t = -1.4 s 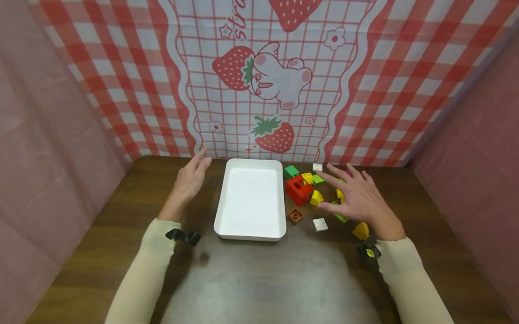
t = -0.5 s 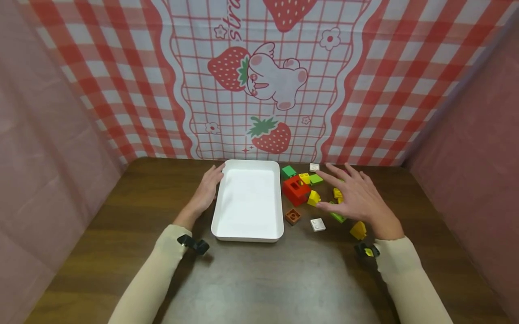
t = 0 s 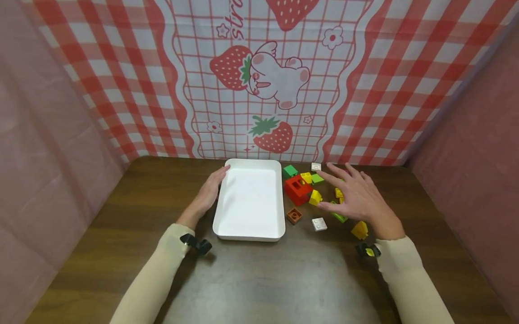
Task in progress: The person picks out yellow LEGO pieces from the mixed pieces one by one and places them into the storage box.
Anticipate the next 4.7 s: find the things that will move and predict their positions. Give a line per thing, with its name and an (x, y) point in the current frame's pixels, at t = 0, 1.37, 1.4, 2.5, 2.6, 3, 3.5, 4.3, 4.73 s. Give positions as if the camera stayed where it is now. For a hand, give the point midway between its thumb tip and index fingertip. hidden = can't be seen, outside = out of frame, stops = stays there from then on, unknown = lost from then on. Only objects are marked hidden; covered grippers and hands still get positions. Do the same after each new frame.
left hand: (232, 169) (228, 177) (228, 177) (231, 183) stops
right hand: (322, 187) (322, 188) (322, 188) (333, 192) (336, 195) (337, 207) (352, 211) (352, 224) (347, 232)

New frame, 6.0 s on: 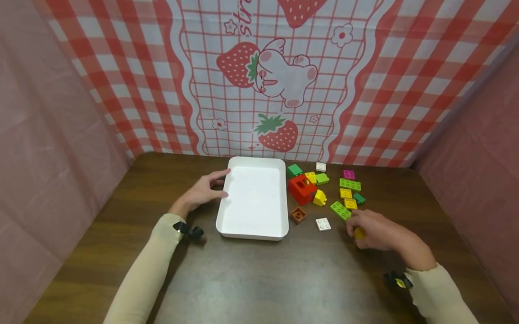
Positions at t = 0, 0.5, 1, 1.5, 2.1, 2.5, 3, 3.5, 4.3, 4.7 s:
chunky yellow LEGO brick: (359, 233) (360, 234) (359, 233) (357, 229) (355, 221) (354, 214) (349, 207) (344, 195) (337, 185) (332, 182)
right hand: (358, 241) (358, 243) (358, 242) (357, 239) (354, 231) (353, 224) (349, 215) (343, 204) (334, 192) (328, 189)

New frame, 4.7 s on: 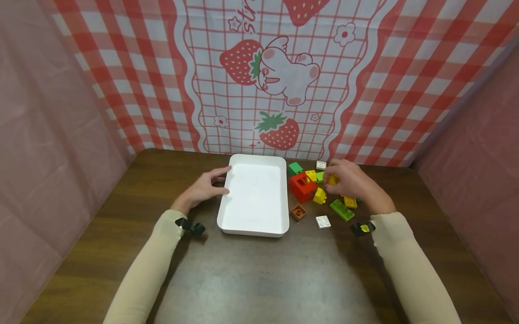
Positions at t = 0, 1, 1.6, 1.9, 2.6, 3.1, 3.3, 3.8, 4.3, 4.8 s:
chunky yellow LEGO brick: (332, 180) (320, 173) (310, 170) (305, 169) (293, 165) (280, 165) (276, 165) (274, 160) (275, 164) (272, 171)
right hand: (329, 187) (318, 180) (309, 178) (304, 177) (291, 172) (280, 174) (276, 173) (274, 169) (275, 173) (274, 180)

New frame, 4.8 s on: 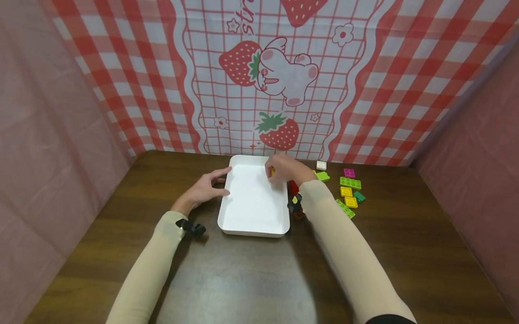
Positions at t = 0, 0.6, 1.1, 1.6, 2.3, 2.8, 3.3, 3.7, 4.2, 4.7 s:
right hand: (274, 180) (274, 185) (273, 185) (273, 186) (271, 187) (270, 186) (270, 186) (270, 185) (271, 178) (274, 168)

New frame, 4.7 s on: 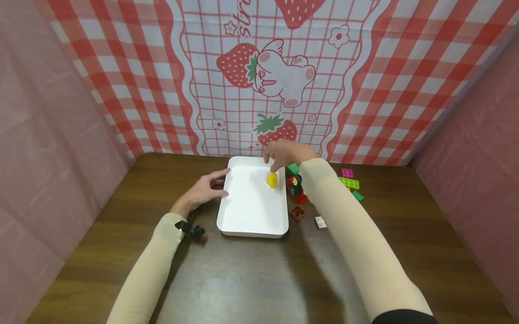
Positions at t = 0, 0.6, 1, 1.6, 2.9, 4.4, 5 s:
right hand: (272, 168) (281, 165) (289, 165) (302, 166) (311, 172) (308, 178) (307, 179)

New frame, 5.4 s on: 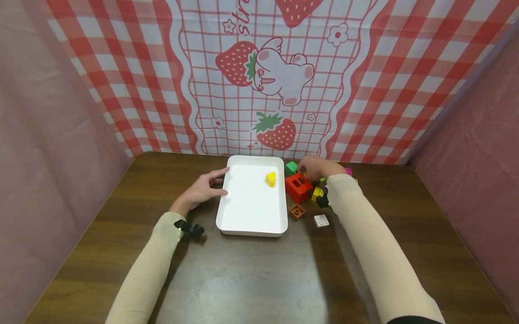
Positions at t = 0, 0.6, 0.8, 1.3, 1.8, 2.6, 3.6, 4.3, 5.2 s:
right hand: (308, 178) (308, 180) (308, 180) (308, 179) (307, 178) (308, 181) (312, 174) (315, 169) (313, 166)

